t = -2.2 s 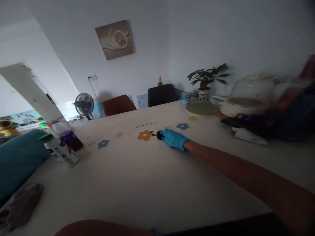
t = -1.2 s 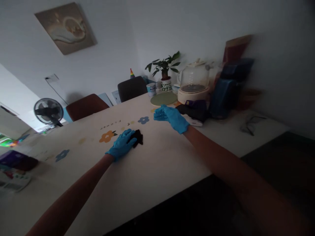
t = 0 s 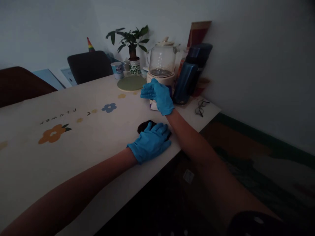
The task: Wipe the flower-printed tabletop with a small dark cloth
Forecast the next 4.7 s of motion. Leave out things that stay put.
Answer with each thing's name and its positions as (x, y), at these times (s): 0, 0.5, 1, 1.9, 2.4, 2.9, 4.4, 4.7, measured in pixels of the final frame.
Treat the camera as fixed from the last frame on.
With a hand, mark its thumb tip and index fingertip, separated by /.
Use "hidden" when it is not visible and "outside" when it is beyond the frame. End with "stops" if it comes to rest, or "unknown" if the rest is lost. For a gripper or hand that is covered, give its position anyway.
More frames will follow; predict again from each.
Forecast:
small dark cloth: (152, 130) (89, 138) (20, 148) (74, 121) outside hidden hidden hidden
left hand: (169, 142)/(169, 132) (101, 145)/(104, 132) (46, 133)/(48, 135) (92, 114)/(90, 111) outside unknown
right hand: (150, 75)/(146, 86) (148, 78)/(144, 92) (147, 87)/(142, 93) (143, 88)/(141, 98) unknown

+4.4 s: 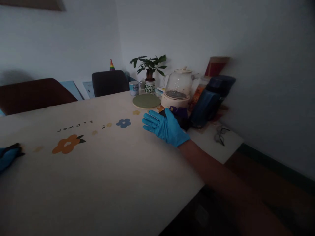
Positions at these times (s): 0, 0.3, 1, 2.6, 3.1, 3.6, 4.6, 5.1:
small dark cloth: hidden hidden (146, 131) (4, 162) outside (74, 118) (138, 127) (142, 162)

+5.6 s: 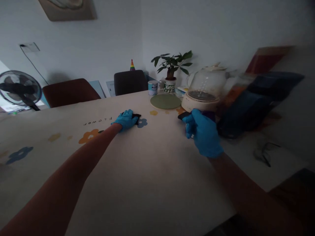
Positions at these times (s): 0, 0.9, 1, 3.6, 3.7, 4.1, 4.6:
small dark cloth: (134, 119) (119, 140) (118, 150) (71, 162) (68, 156) (66, 130) (102, 130)
left hand: (136, 117)/(132, 113) (121, 141)/(122, 131) (119, 152)/(121, 139) (70, 162)/(72, 151) (68, 154)/(70, 146) (70, 125)/(70, 126) (106, 125)/(106, 126)
right hand: (193, 106)/(187, 121) (183, 111)/(180, 123) (183, 112)/(180, 123) unknown

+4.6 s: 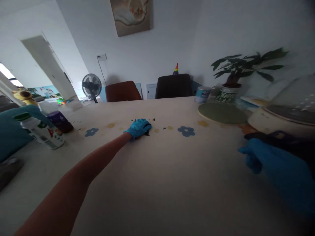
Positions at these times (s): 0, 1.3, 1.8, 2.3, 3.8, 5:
small dark cloth: (145, 129) (166, 121) hidden hidden (133, 127) (121, 146)
left hand: (149, 126)/(148, 126) (170, 117)/(167, 120) unknown
right hand: (248, 141)/(255, 160) (252, 142)/(244, 162) (248, 141)/(241, 162) (251, 142)/(242, 155) (246, 144)/(242, 159) (235, 148)/(231, 156)

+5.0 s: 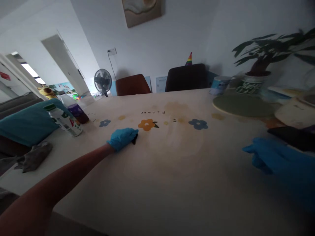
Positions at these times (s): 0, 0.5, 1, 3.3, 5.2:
small dark cloth: (132, 137) (129, 117) (128, 134) hidden (107, 130)
left hand: (135, 132)/(132, 138) (132, 113)/(130, 116) (131, 132)/(134, 126) unknown

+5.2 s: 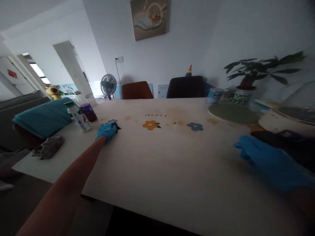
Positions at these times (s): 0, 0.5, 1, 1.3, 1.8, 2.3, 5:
small dark cloth: (114, 128) (159, 128) (216, 151) (186, 157) (112, 138) (153, 135) (191, 114)
left hand: (115, 125)/(112, 124) (163, 126)/(161, 125) (224, 153)/(215, 146) (190, 161)/(189, 151) (114, 137)/(113, 131) (156, 136)/(157, 130) (196, 114)/(191, 111)

